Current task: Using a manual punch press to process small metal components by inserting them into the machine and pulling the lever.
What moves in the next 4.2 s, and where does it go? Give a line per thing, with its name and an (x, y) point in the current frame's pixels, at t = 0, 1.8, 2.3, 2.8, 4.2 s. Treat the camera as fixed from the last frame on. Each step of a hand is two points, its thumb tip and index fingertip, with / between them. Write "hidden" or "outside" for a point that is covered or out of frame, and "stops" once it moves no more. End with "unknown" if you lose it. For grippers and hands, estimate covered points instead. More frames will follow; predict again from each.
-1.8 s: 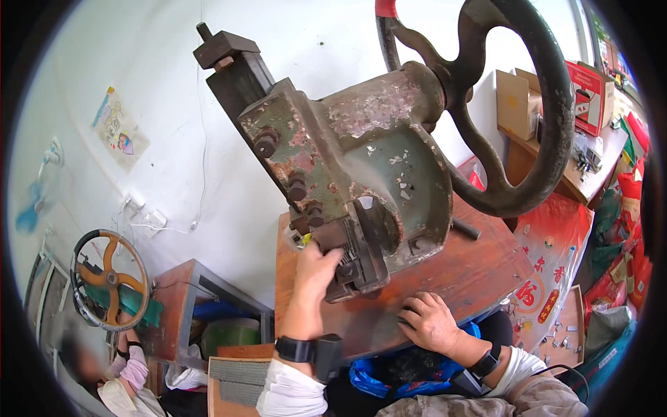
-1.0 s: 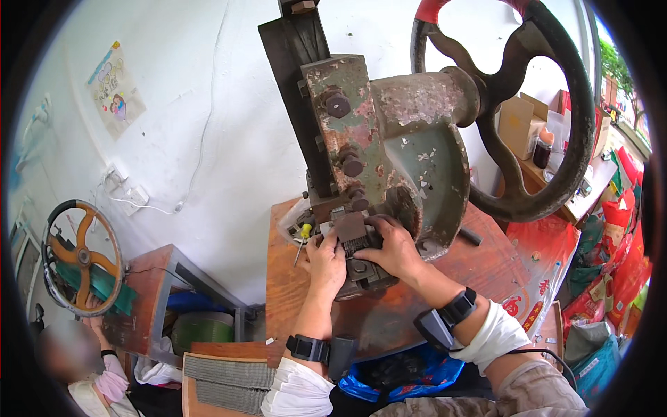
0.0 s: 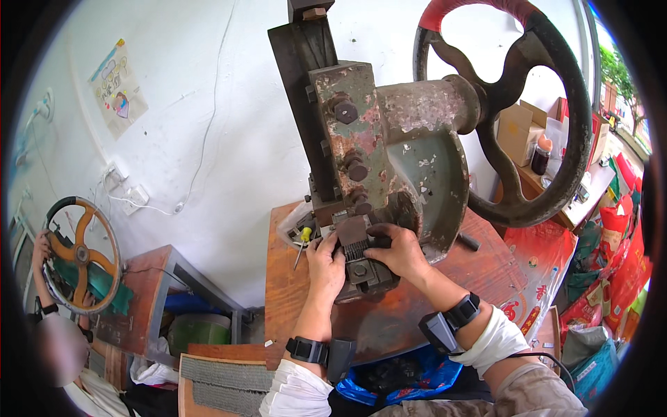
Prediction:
bunch of small metal strips: (355, 249) (367, 252) (358, 245) (336, 244) (372, 327)
left hand: (341, 250)/(341, 232) (347, 252)/(348, 228) (377, 251)/(355, 233) (347, 255)/(331, 244) (381, 333)/(363, 316)
right hand: (366, 258)/(372, 229) (568, 173)/(578, 172) unknown

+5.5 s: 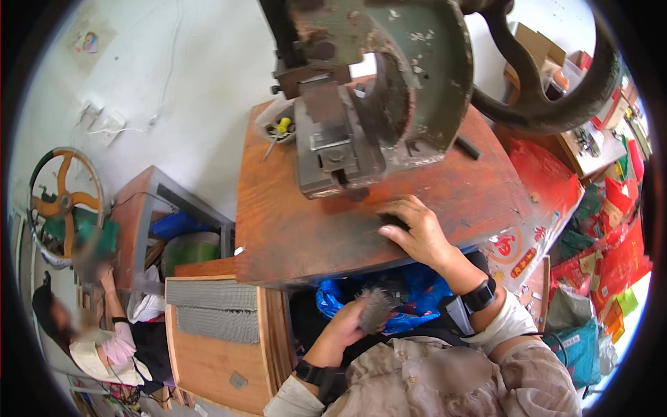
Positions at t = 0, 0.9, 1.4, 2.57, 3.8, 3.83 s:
bunch of small metal strips: (375, 310) (190, 316) hidden hidden hidden hidden
bunch of small metal strips: hidden hidden (193, 314) (323, 235) (334, 147) (333, 148)
left hand: (361, 286)/(387, 300) (190, 316)/(182, 315) (198, 321)/(190, 314) (324, 251)/(309, 222) (318, 144)/(320, 128) (318, 146)/(320, 129)
right hand: (381, 231)/(383, 210) (410, 224)/(410, 212) (413, 227)/(411, 214) (385, 242)/(386, 226) (382, 241)/(383, 225) (382, 235)/(383, 217)

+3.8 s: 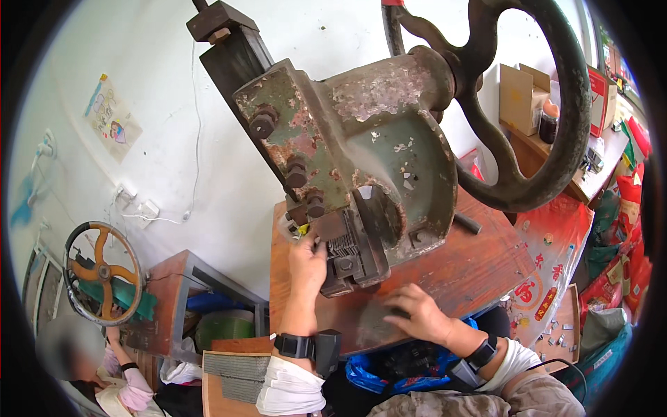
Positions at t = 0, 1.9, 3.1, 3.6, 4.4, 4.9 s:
bunch of small metal strips: (340, 247) (361, 239) (339, 252) (311, 239) (360, 319) (360, 319)
left hand: (326, 248)/(327, 232) (334, 246)/(335, 228) (328, 255)/(337, 236) (332, 242)/(325, 230) (362, 335)/(342, 312) (379, 328)/(342, 307)
right hand: (387, 317)/(387, 303) (517, 0)/outside (568, 135)/(564, 120) unknown

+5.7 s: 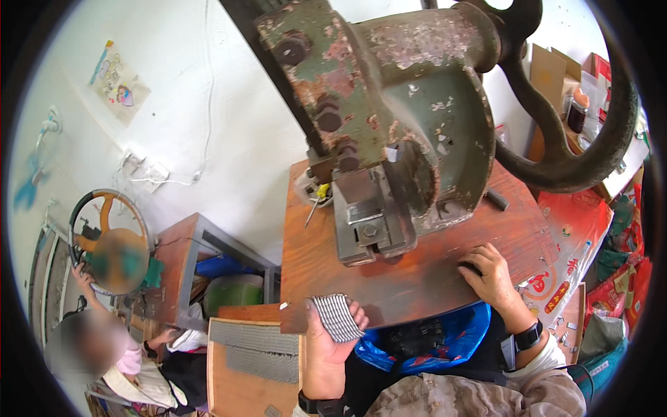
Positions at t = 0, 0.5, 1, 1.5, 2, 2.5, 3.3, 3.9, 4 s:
bunch of small metal strips: (337, 317) (417, 340) (230, 358) hidden hidden hidden hidden hidden hidden
bunch of small metal strips: hidden hidden hidden (235, 354) (231, 355) (247, 310) (358, 209) (368, 201) (369, 200)
left hand: (305, 301)/(345, 301) (401, 335)/(399, 330) (234, 357)/(227, 352) (239, 360)/(230, 350) (235, 362)/(227, 354) (249, 318)/(246, 305) (351, 203)/(352, 190) (349, 206)/(348, 182) (350, 206)/(350, 182)
right hand: (463, 271)/(465, 260) (463, 265)/(464, 257) (477, 258)/(476, 251) (485, 253)/(484, 247) (482, 253)/(481, 248) (460, 266)/(462, 259) (457, 271)/(459, 261) (361, 218)/(378, 182) (362, 216)/(380, 179)

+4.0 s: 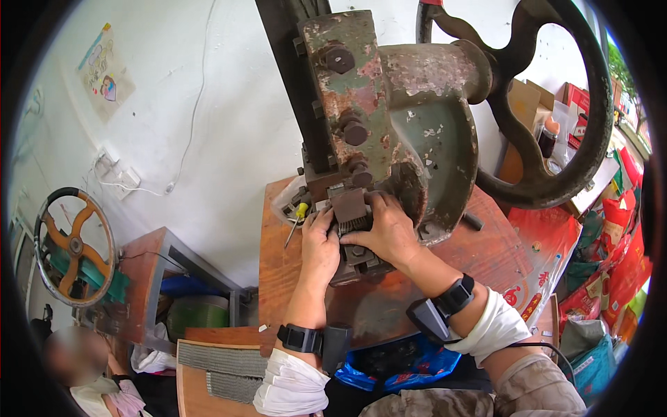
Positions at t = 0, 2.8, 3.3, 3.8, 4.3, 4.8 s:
bunch of small metal strips: (354, 223) (354, 231) (329, 218) (307, 309) (365, 319) (371, 316)
left hand: (334, 228)/(335, 204) (344, 241)/(345, 216) (351, 223)/(335, 214) (316, 320)/(295, 306) (367, 338)/(337, 306) (385, 324)/(353, 304)
right hand: (348, 239)/(366, 203) (593, 105)/(591, 95) unknown

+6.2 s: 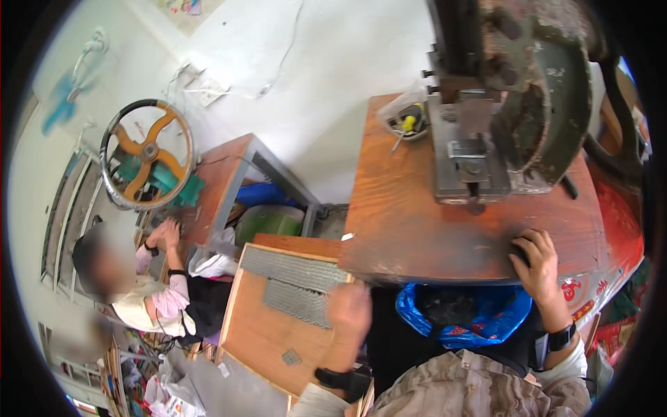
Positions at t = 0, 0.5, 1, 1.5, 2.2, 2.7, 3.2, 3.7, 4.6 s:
bunch of small metal strips: (390, 307) (266, 291) (268, 292) hidden hidden hidden hidden hidden hidden
bunch of small metal strips: hidden hidden hidden (267, 291) (384, 195) (453, 158) (455, 153) (457, 149) (467, 154)
left hand: (365, 293)/(361, 288) (271, 292)/(260, 289) (279, 302)/(267, 289) (272, 300)/(267, 287) (387, 199)/(379, 181) (458, 136)/(445, 127) (432, 148)/(433, 129) (437, 151)/(439, 128) (445, 153)/(452, 133)
right hand: (514, 258)/(519, 242) (520, 252)/(521, 241) (521, 250)/(521, 241) (521, 250)/(522, 241) (508, 256)/(512, 244) (504, 257)/(509, 245) (469, 171)/(485, 138) (459, 162)/(474, 120) unknown

